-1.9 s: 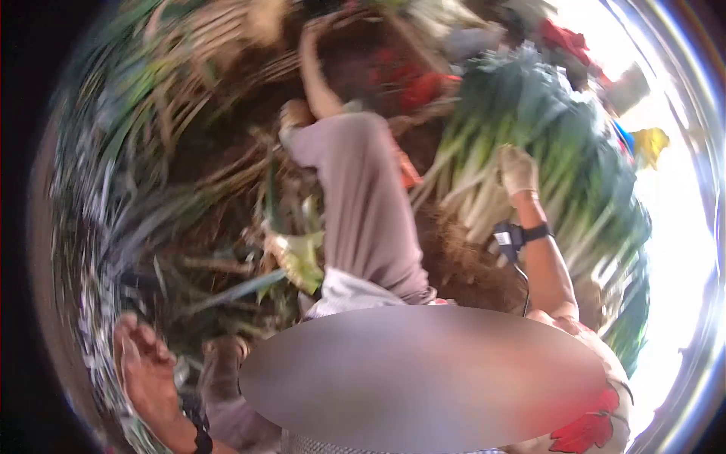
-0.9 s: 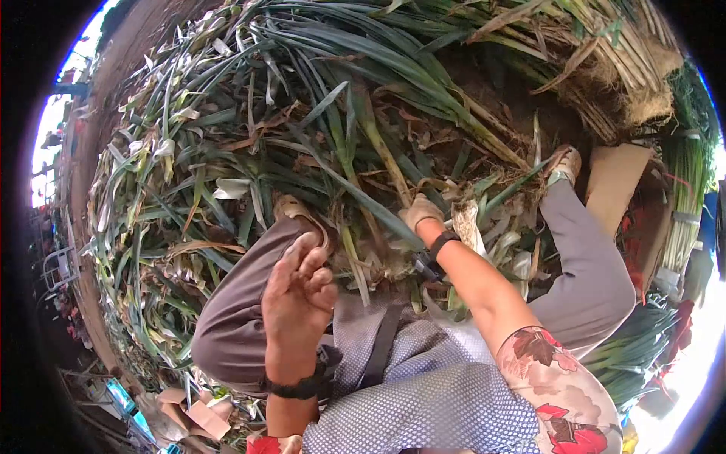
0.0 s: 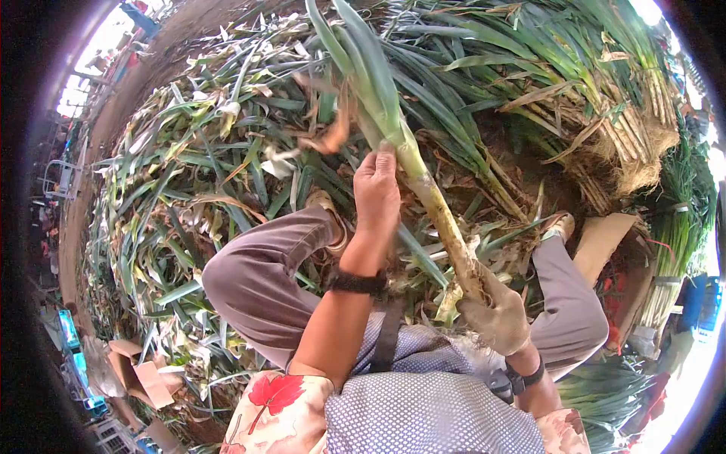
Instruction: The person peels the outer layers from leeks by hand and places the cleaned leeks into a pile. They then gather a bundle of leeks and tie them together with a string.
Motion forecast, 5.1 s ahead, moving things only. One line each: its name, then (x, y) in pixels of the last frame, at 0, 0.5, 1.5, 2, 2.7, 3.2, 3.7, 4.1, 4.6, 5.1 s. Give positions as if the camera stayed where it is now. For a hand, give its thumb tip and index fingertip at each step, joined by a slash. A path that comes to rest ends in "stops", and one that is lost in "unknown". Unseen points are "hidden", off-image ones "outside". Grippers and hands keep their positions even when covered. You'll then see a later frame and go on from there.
thick leek: (413, 165) (434, 164) (419, 184) (406, 195) (382, 191) (408, 184) (402, 186) (383, 205) (383, 193) (383, 189)
left hand: (383, 147)/(405, 153) (424, 222)/(423, 226) (387, 165)/(413, 174) (426, 198)/(428, 201) (374, 175)/(371, 170) (409, 201)/(409, 203) (389, 184)/(389, 180) (378, 189)/(380, 190) (399, 198)/(399, 196) (387, 199)/(401, 213)
right hand: (464, 303)/(474, 263) (478, 256)/(475, 242) (483, 286)/(455, 280) (467, 278)/(444, 288) (439, 288)/(438, 293) (465, 266)/(448, 270) (447, 276)/(453, 276) (436, 286)/(451, 278) (437, 276)/(434, 281) (441, 278)/(429, 285)

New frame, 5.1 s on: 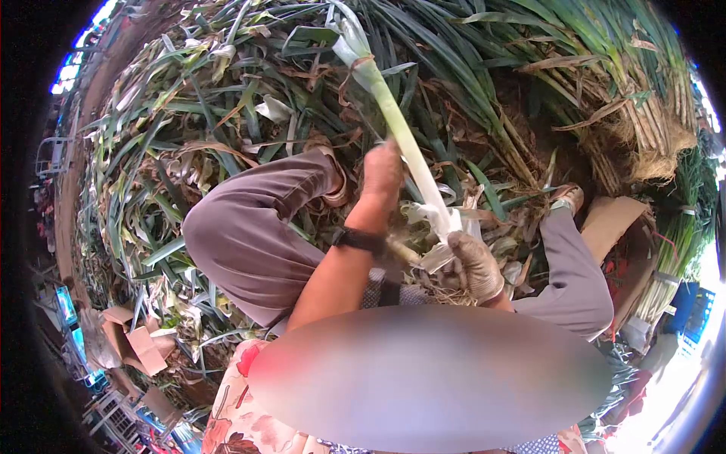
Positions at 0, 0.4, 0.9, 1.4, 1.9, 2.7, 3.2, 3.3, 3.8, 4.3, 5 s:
thick leek: (399, 127) (417, 127) (497, 100) (338, 50) (324, 70) (272, 65) (279, 62) (286, 65) (384, 115) (378, 129) (382, 131)
left hand: (397, 144)/(411, 161) (371, 108)/(336, 86) (192, 77)/(192, 79) outside (309, 2)/(307, 7) (224, 13)/(224, 21) (238, 4)/(239, 14) (247, 2)/(250, 11) (390, 141)/(411, 152) (404, 178)/(407, 182) (405, 187)/(412, 186)
right hand: (456, 237)/(441, 245) (486, 270)/(482, 272) (531, 238)/(512, 244) (450, 238)/(457, 211) (375, 184)/(359, 162) (491, 210)/(502, 185) (387, 185)/(402, 169) (393, 199)/(403, 188) (409, 211)/(414, 216) (428, 223)/(432, 219) (430, 220)/(431, 218)

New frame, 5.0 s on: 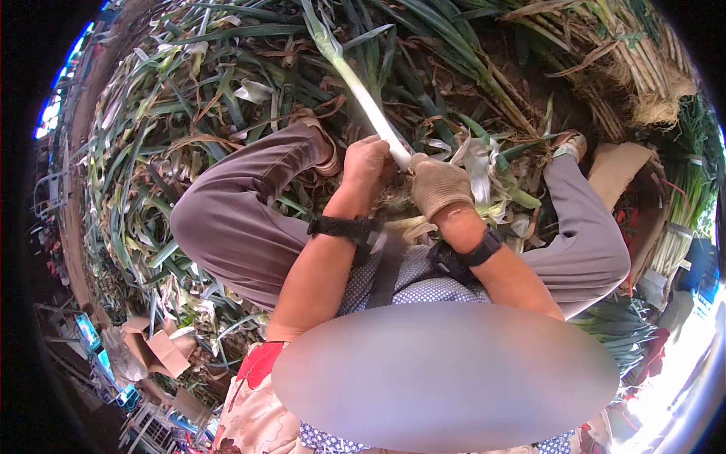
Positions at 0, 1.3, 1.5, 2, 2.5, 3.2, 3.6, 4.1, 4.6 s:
thick leek: (356, 89) (337, 77) (339, 74) (411, 81) (666, 226) hidden hidden hidden hidden
slender leek with short roots: (376, 94) (376, 94) (376, 94) (376, 94) (376, 94) (376, 94) (376, 94) (375, 83) (382, 43)
left hand: (388, 142)/(397, 141) (371, 110)/(378, 121) (372, 112)/(377, 121) (455, 187)/(445, 177) (515, 277)/(514, 271) (433, 126)/(423, 107) (326, 107)/(320, 104) (340, 102)/(336, 102) (349, 86)/(360, 90)
right hand: (419, 173)/(421, 171) (423, 212)/(419, 213) (428, 238)/(424, 230) (450, 115)/(452, 116) (703, 239)/(700, 219) (627, 308)/(627, 305) (450, 130)/(451, 126) (382, 132)/(398, 132) (436, 107)/(424, 116)

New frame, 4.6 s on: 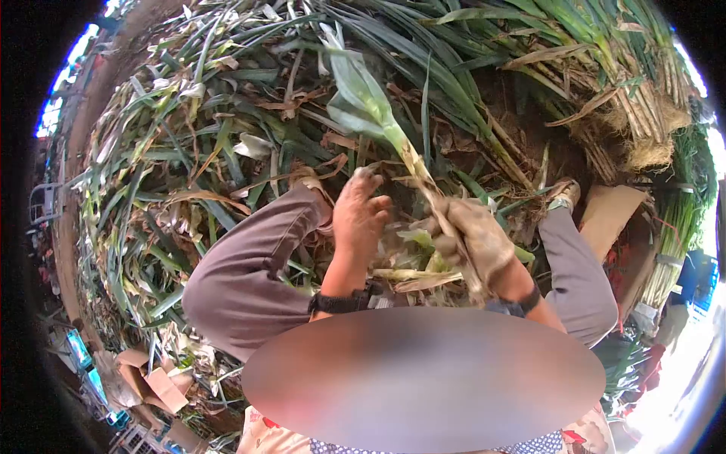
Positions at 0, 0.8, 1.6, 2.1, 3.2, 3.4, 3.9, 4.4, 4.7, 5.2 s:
slender leek with short roots: (402, 145) (385, 194) (395, 193) (407, 189) (407, 192) (430, 165) (399, 191) (361, 181) (324, 173) (325, 191)
left hand: (359, 173)/(369, 172) (404, 216)/(404, 222) (388, 187)/(390, 186) (394, 188)/(397, 186) (405, 188)/(411, 204) (440, 257)/(433, 257) (412, 188)/(421, 186) (387, 183)/(384, 179) (338, 168)/(337, 162) (325, 168)/(338, 169)
right hand: (448, 206)/(436, 214) (447, 276)/(432, 281) (440, 286)/(450, 284) (452, 271)/(461, 269) (456, 276)/(451, 278) (468, 260)/(463, 262) (447, 277)/(453, 262) (424, 257)/(425, 249) (472, 264)/(476, 250) (438, 263)/(427, 246)

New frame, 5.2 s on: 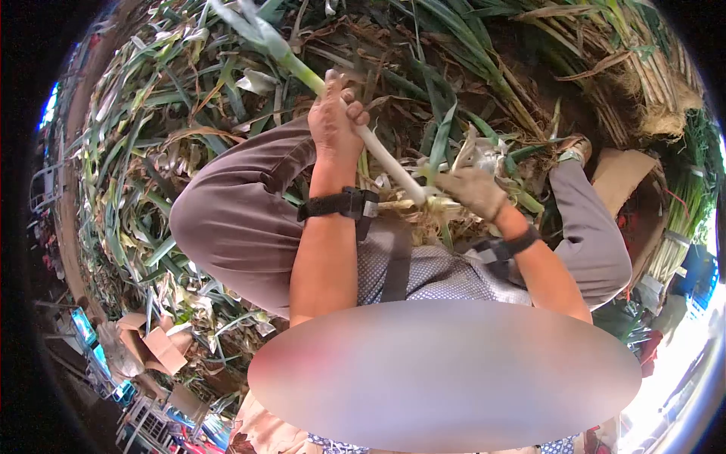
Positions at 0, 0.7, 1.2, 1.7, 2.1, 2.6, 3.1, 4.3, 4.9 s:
slender leek with short roots: (331, 100) (358, 109) (361, 102) (390, 110) (433, 110) (662, 368) hidden hidden hidden
leek with long bushy roots: (499, 91) (499, 91) (499, 91) (499, 91) (499, 91) (499, 91) (499, 91) (499, 91) (486, 80)
clump of leek peelings: hidden hidden hidden (476, 184) (476, 184) (476, 184) (476, 184) outside outside
left hand: (332, 76)/(346, 80) (347, 81)/(365, 86) (361, 83)/(384, 89) (362, 88)/(371, 91) (408, 92)/(415, 90) (433, 102)/(437, 104) (449, 160)/(434, 160) outside (461, 95)/(457, 101)
right hand: (449, 188)/(437, 172) (425, 135)/(433, 145) (482, 155)/(489, 140) (452, 204)/(460, 187) (461, 188)/(469, 175) (637, 359)/(635, 365) (648, 175)/(655, 173) outside (517, 132)/(521, 128)

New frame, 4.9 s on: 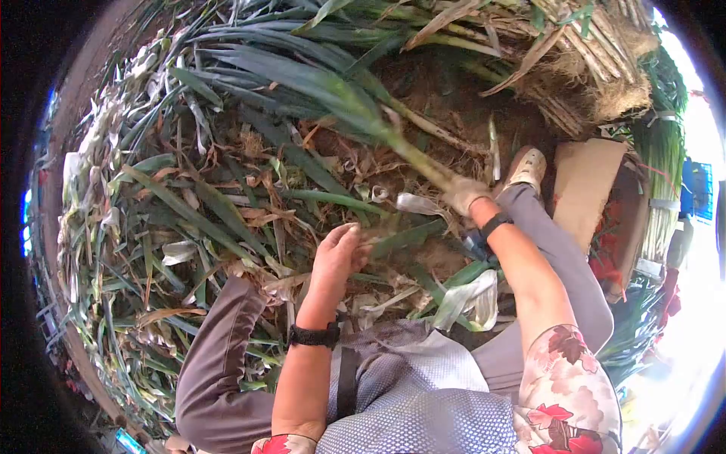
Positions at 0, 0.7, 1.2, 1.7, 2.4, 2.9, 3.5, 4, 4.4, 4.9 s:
leek with long bushy roots: (397, 142) (256, 264) (285, 270) (276, 250) (280, 258) (282, 275) (259, 263) (257, 253) (249, 248) (332, 250)
left hand: (354, 229)/(356, 226) (191, 278)/(200, 256) (260, 280)/(269, 273) (402, 334)/(392, 325) (263, 268)/(267, 270) (454, 432)/(450, 415) (262, 274)/(269, 276) (240, 289)/(257, 282) (241, 288)/(258, 279) (390, 359)/(378, 334)
right hand: (448, 198)/(453, 186) (397, 406)/(392, 369) (396, 383)/(397, 361) (379, 368)/(380, 360) (378, 374)/(377, 349) (374, 338)/(376, 312) (382, 376)/(382, 346) (308, 347)/(302, 309) (449, 313)/(459, 311) (330, 330)/(336, 307)

